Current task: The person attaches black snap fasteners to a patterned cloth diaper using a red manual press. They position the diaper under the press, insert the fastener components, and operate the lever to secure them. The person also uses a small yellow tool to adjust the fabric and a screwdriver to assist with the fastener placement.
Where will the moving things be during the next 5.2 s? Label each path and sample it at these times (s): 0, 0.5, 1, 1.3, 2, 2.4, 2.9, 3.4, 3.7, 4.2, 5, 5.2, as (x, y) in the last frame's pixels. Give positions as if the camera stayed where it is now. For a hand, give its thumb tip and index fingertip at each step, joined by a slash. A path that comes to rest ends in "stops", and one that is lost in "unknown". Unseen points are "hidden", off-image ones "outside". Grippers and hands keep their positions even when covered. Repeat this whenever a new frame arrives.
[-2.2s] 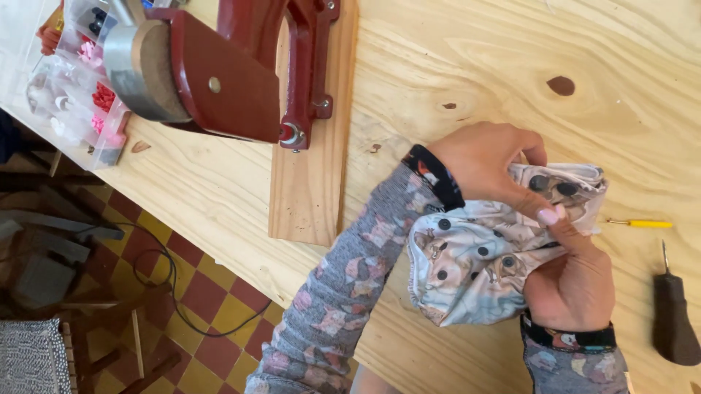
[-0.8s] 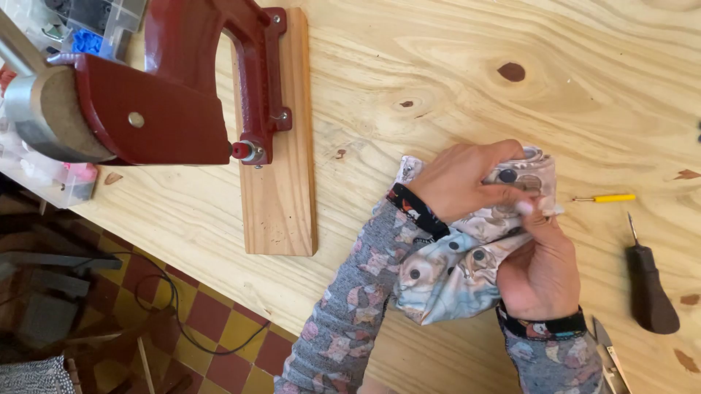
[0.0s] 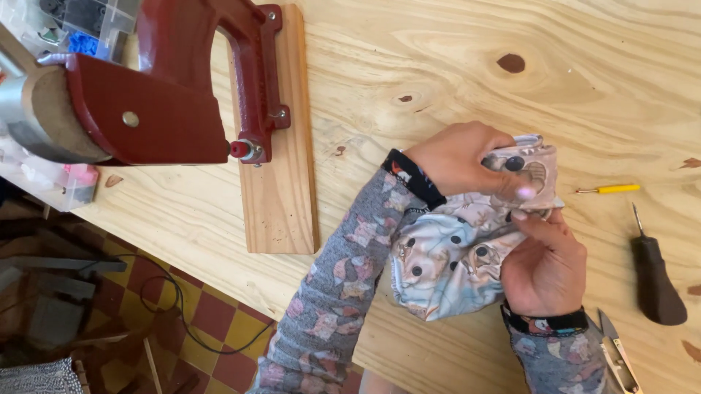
patterned cloth diaper: (471, 235) (473, 237) (475, 240) (487, 244) (509, 218) (517, 226) (496, 235) (490, 234) (487, 230) (492, 228) stops
left hand: (528, 194)/(501, 175) (551, 148)/(495, 136) (550, 183)/(530, 146) (540, 174)/(551, 146) (544, 198)/(551, 195) (541, 204)/(548, 196) (559, 176)/(542, 162) (527, 206)/(526, 172) (536, 188)/(530, 174) (548, 184)/(541, 163) (528, 206)/(521, 170) (550, 196)/(528, 182)
right hand: (518, 216)/(532, 180) (520, 214)/(534, 176) (518, 211)/(537, 166) (525, 210)/(541, 174) (526, 209)/(537, 195) (540, 220)/(542, 197) (527, 207)/(543, 196) (525, 210)/(535, 189) (527, 208)/(541, 194) (551, 200)/(535, 177) (553, 216)/(537, 182) (535, 208)/(534, 182)

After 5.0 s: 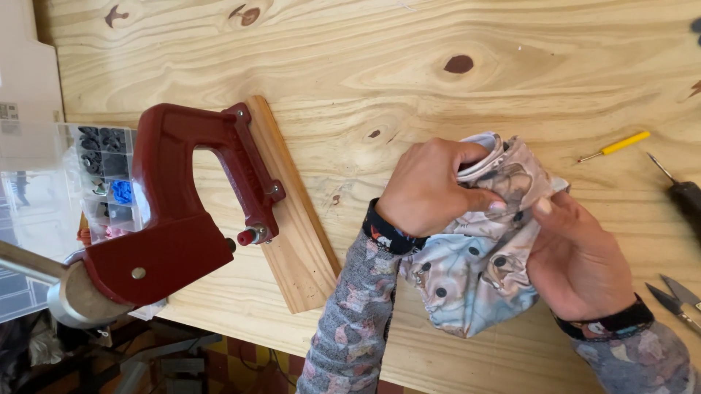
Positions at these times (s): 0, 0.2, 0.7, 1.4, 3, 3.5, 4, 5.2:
patterned cloth diaper: (482, 235) (483, 235) (479, 229) (483, 227) (463, 236) (464, 231) stops
yellow seam ripper: (617, 146) (617, 146) (617, 146) (617, 146) (617, 146) (608, 147) (632, 194) (575, 216)
dark-handled awl: (687, 204) (687, 204) (687, 204) (687, 204) hidden (656, 197) hidden hidden
left hand: (504, 203)/(490, 166) (514, 191)/(497, 178) (510, 182)/(511, 156) (511, 197)/(506, 172) (489, 214)/(489, 192) (488, 210)/(490, 186) (490, 207)/(486, 186) (496, 204)/(486, 187)
right hand: (528, 207)/(507, 174) (513, 202)/(508, 172) (513, 197)/(514, 167) (518, 195)/(513, 164) unknown

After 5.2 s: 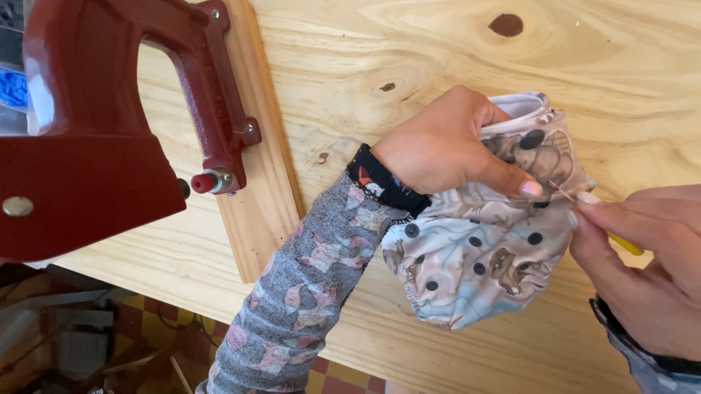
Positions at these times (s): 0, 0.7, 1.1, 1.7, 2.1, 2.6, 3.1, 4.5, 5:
patterned cloth diaper: (487, 216) (486, 216) (480, 213) (478, 213) (464, 204) (465, 204) (471, 203) (458, 210) (461, 199)
yellow seam ripper: (602, 223) (602, 216) (576, 182) (577, 171) (578, 163) (579, 155) hidden (545, 148) (568, 172)
left hand: (539, 196)/(524, 174) (529, 191)/(500, 169) (499, 168)/(486, 148) (477, 157)/(482, 111) (532, 254)/(496, 193) (533, 216)/(511, 171) (491, 162)/(495, 157) (505, 167)/(486, 150) (529, 188)/(511, 171)
right hand: (579, 205)/(595, 202) (571, 196)/(573, 193) (537, 161)/(540, 158) (527, 147)/(539, 157) (530, 152)/(533, 154) (537, 143)/(535, 146) (554, 132)/(537, 141) (549, 148)/(549, 139) (571, 171)/(575, 158)

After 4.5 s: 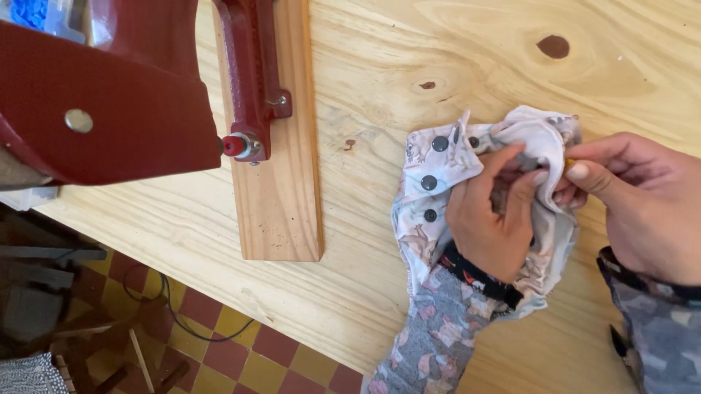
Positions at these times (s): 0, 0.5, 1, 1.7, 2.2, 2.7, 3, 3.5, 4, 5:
yellow seam ripper: (570, 164) (595, 186) (603, 169) (603, 176) (623, 163) (616, 159) (627, 167) (629, 200) (602, 222) (601, 220)
left hand: (540, 172)/(522, 154) (558, 196)/(542, 178) (548, 194)/(545, 199) (547, 194)/(546, 197) (547, 178)/(546, 182) (558, 177)/(544, 200) (547, 178)/(546, 183) (556, 198)/(548, 197) (561, 201)/(536, 192) (569, 203)/(546, 206)
right hand: (574, 164)/(573, 157) (597, 187)/(602, 175) (604, 168)/(608, 155) (601, 176)/(605, 165) (636, 160)/(616, 155) (626, 150)/(604, 152) (637, 168)/(613, 164) (640, 208)/(632, 191) (599, 232)/(616, 221) (596, 226)/(618, 230)

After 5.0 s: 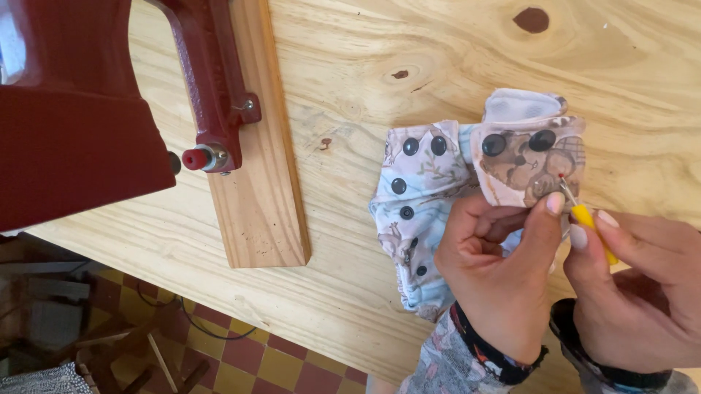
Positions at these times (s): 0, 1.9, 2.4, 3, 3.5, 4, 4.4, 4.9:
patterned cloth diaper: (471, 197) (483, 201) (481, 204) (483, 215) (470, 219) (463, 216) (465, 216) (465, 224)
yellow seam ripper: (585, 219) outside stops
dark-handled awl: hidden hidden hidden (640, 205) (546, 198) (539, 201) (539, 200) (541, 210)
left hand: (553, 200)/(529, 203) (560, 205)/(543, 191) (558, 207)/(542, 196) (561, 181)/(556, 183) (512, 164)/(531, 152) (491, 166)/(513, 154) (490, 167)/(513, 155) (485, 173)/(516, 165)

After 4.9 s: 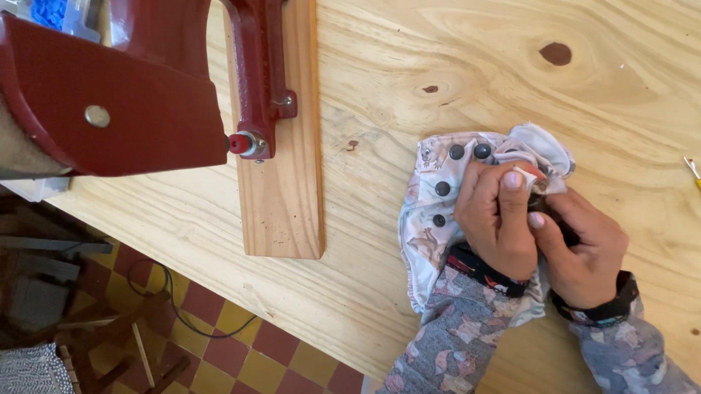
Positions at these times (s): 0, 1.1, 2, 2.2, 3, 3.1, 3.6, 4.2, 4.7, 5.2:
patterned cloth diaper: (482, 221) (483, 212) (499, 208) (496, 205) (484, 204) (485, 203) (492, 200) (485, 197) stops
dark-handled awl: (551, 217) (559, 213) (673, 239) (678, 240) (698, 245) (698, 245) (698, 245) hidden hidden hidden
black snap fastener piece: hidden hidden hidden hidden outside outside (672, 186) (564, 188) (562, 177) (564, 165)
left hand: (506, 175)/(533, 172) (531, 169)/(540, 163) (518, 162)/(540, 169) (516, 166)/(525, 161) (515, 177)/(511, 161) (516, 177)/(517, 162) (538, 183)/(542, 164) (552, 188)/(564, 169) (548, 209)/(563, 183) (535, 218)/(557, 192)
right hand: (535, 212)/(530, 210) (545, 208)/(538, 199) (652, 249)/(662, 210) unknown

